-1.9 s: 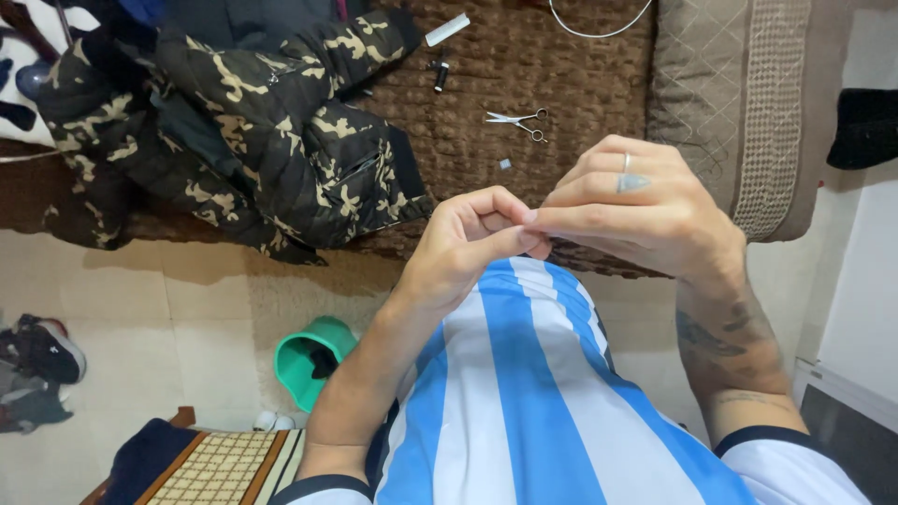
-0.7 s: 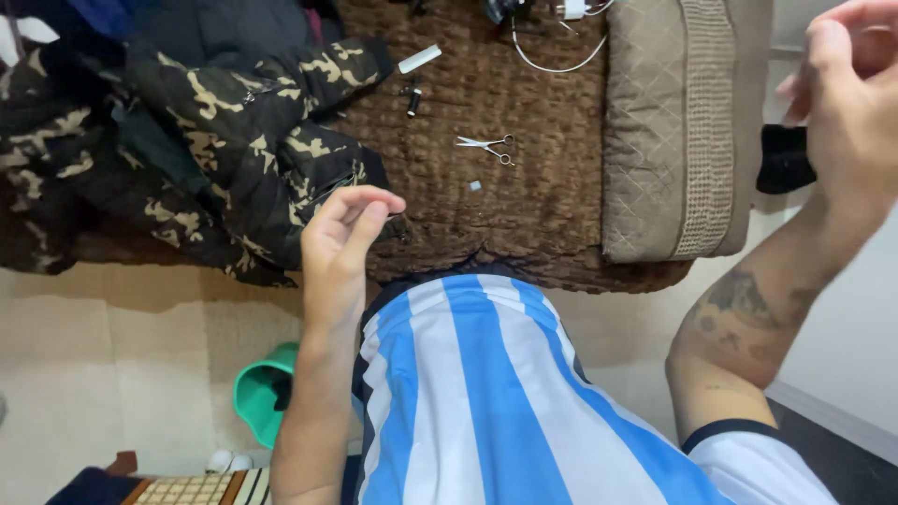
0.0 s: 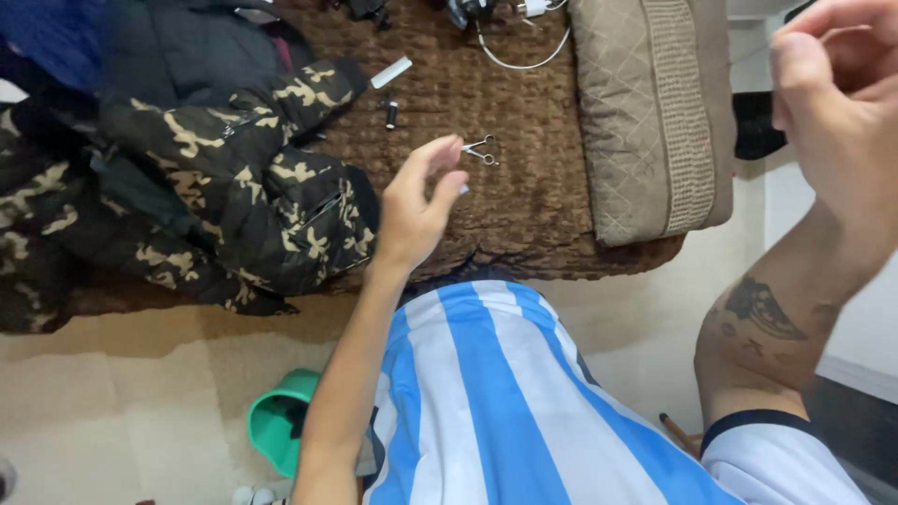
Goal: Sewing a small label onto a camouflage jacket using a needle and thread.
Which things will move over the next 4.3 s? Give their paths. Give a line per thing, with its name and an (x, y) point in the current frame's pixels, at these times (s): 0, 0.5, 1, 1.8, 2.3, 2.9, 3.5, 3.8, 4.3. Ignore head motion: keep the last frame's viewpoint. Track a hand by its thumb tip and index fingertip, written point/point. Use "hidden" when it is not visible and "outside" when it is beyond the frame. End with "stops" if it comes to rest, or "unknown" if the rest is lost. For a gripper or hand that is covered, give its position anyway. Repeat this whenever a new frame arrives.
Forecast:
needle with black thread: hidden hidden hidden (613, 143) (578, 154) (479, 194) (356, 264) (355, 323) (290, 471)
left hand: (464, 180)/(454, 140) (460, 227)/(464, 241) (428, 217)/(437, 246) (541, 173)/(559, 145) (557, 185)/(561, 179) (468, 219)/(473, 217) (343, 271)/(343, 263) (346, 357)/(340, 343) outside/(287, 504)

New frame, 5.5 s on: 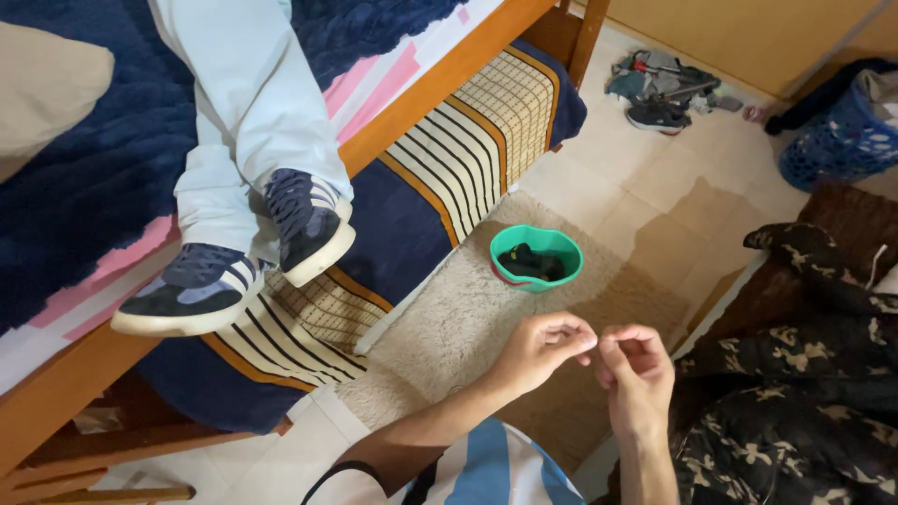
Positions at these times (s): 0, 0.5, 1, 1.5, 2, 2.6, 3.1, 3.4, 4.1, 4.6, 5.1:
needle with black thread: (599, 341) (606, 325) (614, 345) (602, 344) (610, 344) (659, 370) (698, 409) (750, 423) (804, 495) (755, 456) (693, 392)
left hand: (589, 345)/(594, 343) (602, 324)/(604, 318) (609, 347)/(605, 357) (598, 339)/(599, 352) (605, 350)/(604, 355) (636, 373)/(642, 375) (647, 396)/(651, 404) (702, 432)/(708, 424) (758, 465)/(754, 471) (737, 459)/(747, 461) (700, 376)/(702, 381)
right hand: (609, 347)/(620, 338) (609, 331)/(642, 347) (624, 340)/(666, 351) (618, 347)/(612, 344) (612, 350)/(617, 336) (697, 369)/(692, 366) (778, 422)/(771, 419) (769, 431)/(762, 424) outside/(814, 503) (770, 452)/(760, 449) (696, 401)/(693, 405)

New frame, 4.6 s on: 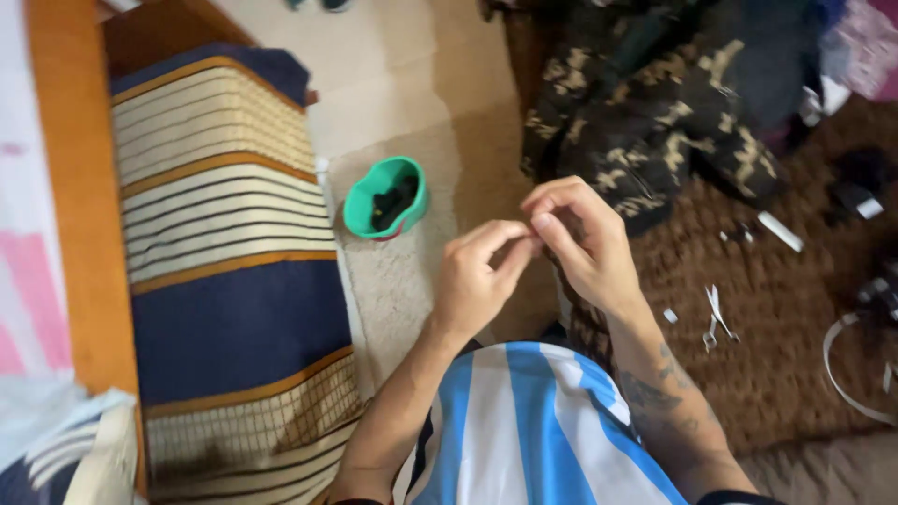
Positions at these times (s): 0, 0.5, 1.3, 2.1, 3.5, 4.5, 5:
needle with black thread: (533, 229) (469, 228) (461, 228) (437, 243) (456, 238) (450, 223) (478, 230)
left hand: (529, 242)/(533, 237) (444, 225)/(452, 224) (457, 245)/(460, 237) (412, 240)/(429, 266) (457, 252)/(462, 248) (429, 243)/(435, 233) (484, 237)/(488, 234)
right hand: (534, 217)/(531, 219) (487, 224)/(490, 227) (462, 206)/(459, 210) (447, 237)/(445, 240) (462, 216)/(460, 224) (458, 211)/(458, 213) (473, 209)/(473, 206)

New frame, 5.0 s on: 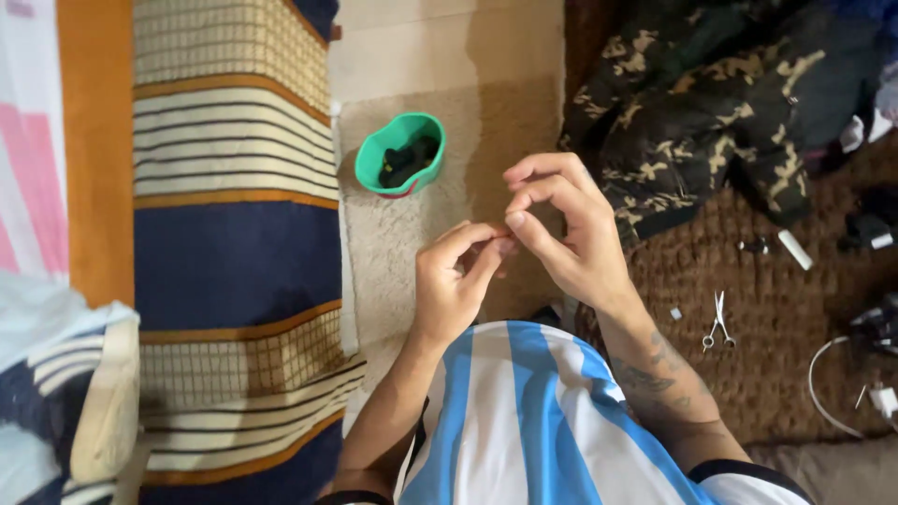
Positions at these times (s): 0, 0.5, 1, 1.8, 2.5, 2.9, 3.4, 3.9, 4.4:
needle with black thread: (509, 231) (520, 219) (543, 247) (549, 272) (553, 274) (562, 273) (533, 261) (566, 262) (564, 265)
left hand: (512, 239)/(516, 236) (513, 229)/(523, 231) (537, 257)/(545, 253) (537, 280)/(539, 286) (533, 280)/(540, 288) (532, 281)/(536, 286) (525, 262)/(532, 270) (541, 268)/(546, 268) (526, 258)/(531, 267)

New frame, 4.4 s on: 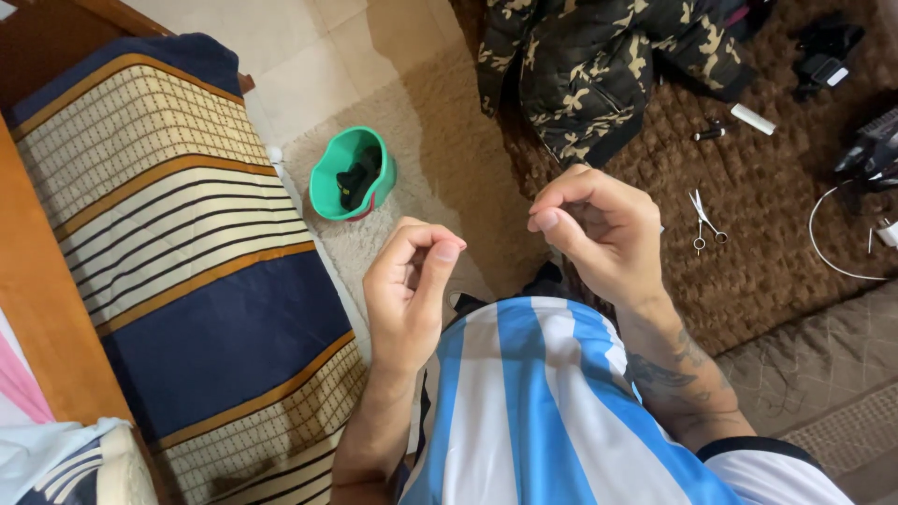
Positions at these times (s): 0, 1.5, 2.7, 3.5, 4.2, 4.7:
needle with black thread: (495, 233) (453, 246) (471, 239) (479, 234) (471, 223) (470, 240)
left hand: (452, 242)/(465, 248) (397, 239)/(415, 245) (460, 249)/(429, 235) (460, 246)/(447, 241) (446, 250)/(425, 241) (452, 240)/(436, 248)
right hand: (540, 207)/(537, 215) (472, 245)/(472, 238) (482, 243)/(484, 232) (500, 235)/(503, 221) (552, 181)/(547, 164) (490, 239)/(492, 237)

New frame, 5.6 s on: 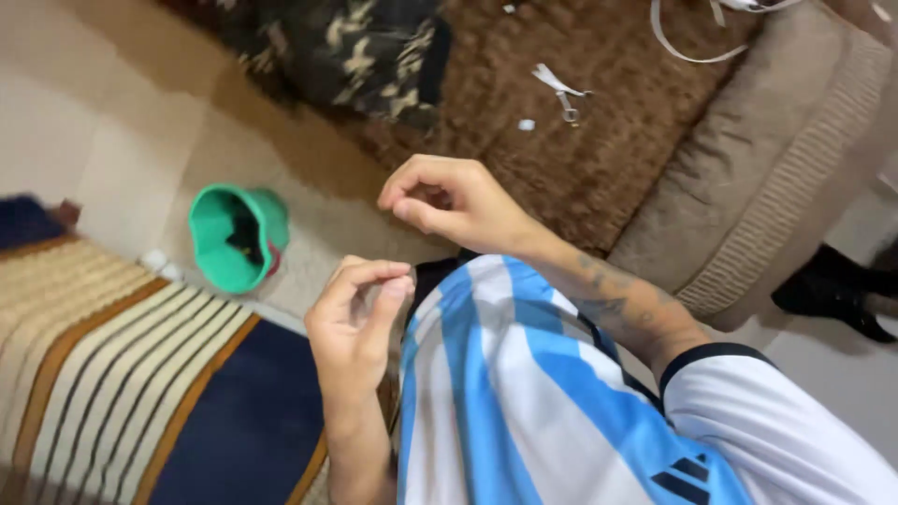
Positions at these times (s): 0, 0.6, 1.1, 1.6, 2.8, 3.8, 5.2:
small silver scissors: (560, 90) (551, 125) (572, 172) (539, 187) (534, 280) (545, 287) (562, 249)
needle with black thread: (410, 275) (471, 188) (492, 155) (486, 187) (484, 253) (503, 250) (501, 246)
left hand: (403, 283)/(405, 273) (483, 206)/(481, 170) (504, 180)/(498, 134) (488, 222)/(495, 150) (478, 280)/(518, 183) (496, 267)/(528, 170) (496, 257)/(530, 162)
right hand: (395, 214)/(397, 211) (566, 139)/(570, 128) (574, 183)/(578, 184) (571, 206)/(537, 184) (569, 308)/(539, 281) (577, 311)/(541, 283) (580, 281)/(559, 245)

